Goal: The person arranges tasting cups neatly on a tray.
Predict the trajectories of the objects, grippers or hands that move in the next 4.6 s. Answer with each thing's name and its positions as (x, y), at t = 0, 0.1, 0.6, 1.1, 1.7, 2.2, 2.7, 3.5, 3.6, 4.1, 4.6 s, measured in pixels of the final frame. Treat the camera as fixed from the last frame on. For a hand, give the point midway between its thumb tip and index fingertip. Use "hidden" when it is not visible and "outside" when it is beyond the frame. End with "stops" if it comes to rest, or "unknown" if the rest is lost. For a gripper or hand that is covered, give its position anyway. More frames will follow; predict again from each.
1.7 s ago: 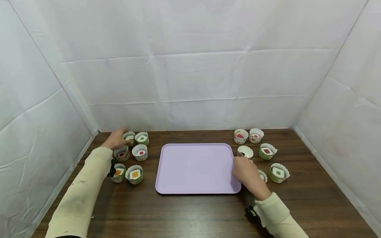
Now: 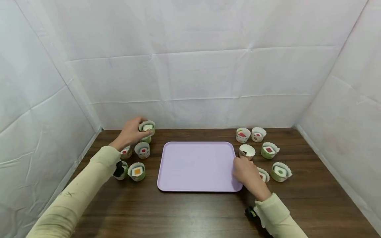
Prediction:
green paper cup with pale green-topped sample: (147, 128) (150, 129) (166, 136) (171, 143) (173, 145) stops
left hand: (152, 126) (155, 126) (170, 134) (175, 141) (177, 143) (177, 143) (177, 143) (166, 129) (160, 127) (148, 128) (149, 132)

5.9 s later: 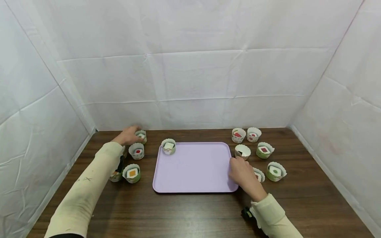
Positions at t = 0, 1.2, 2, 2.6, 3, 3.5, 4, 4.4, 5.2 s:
green paper cup with green-dot sample: (141, 137) (137, 133) (156, 131) (174, 131) (181, 135) (184, 142) (184, 146) stops
left hand: (146, 134) (143, 129) (161, 128) (179, 129) (185, 133) (187, 140) stops

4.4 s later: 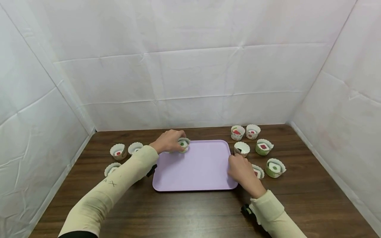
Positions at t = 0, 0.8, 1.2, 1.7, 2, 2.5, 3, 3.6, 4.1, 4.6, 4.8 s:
floral paper cup with red-dot sample: (118, 152) (118, 152) (118, 152) (118, 152) (118, 152) (118, 152) (118, 152) (115, 150) (116, 141) (133, 134) (141, 131)
left hand: (187, 143) (187, 140) (175, 132) (138, 131) (127, 140) (124, 147) (125, 149) (123, 145) (123, 138) (139, 131) (148, 128)

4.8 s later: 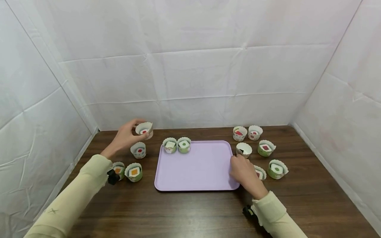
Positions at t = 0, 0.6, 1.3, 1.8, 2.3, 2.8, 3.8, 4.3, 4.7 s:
floral paper cup with red-dot sample: (144, 131) (175, 127) (197, 135) (199, 139) (200, 144) stops
left hand: (151, 128) (181, 125) (201, 134) (203, 138) (203, 141) (203, 143) (193, 133) (155, 131) (144, 142)

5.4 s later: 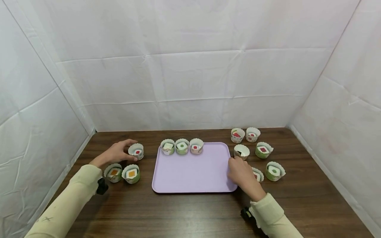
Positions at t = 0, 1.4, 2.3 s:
white patterned paper cup with red-dot sample: (136, 151) (160, 134) (203, 133)
left hand: (141, 149) (165, 133) (206, 132)

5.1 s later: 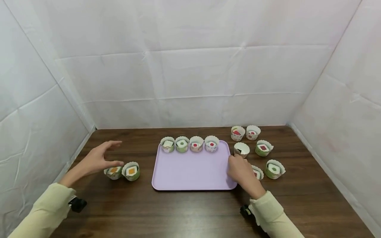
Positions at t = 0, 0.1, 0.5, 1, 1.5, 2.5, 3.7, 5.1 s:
green paper cup with orange-square sample: (113, 171) (113, 171) (113, 170) (113, 170) (119, 158) (163, 151) (168, 159) (168, 159)
left hand: (128, 152) (126, 156) (123, 165) (122, 166) (128, 154) (169, 150) (156, 150) (139, 166)

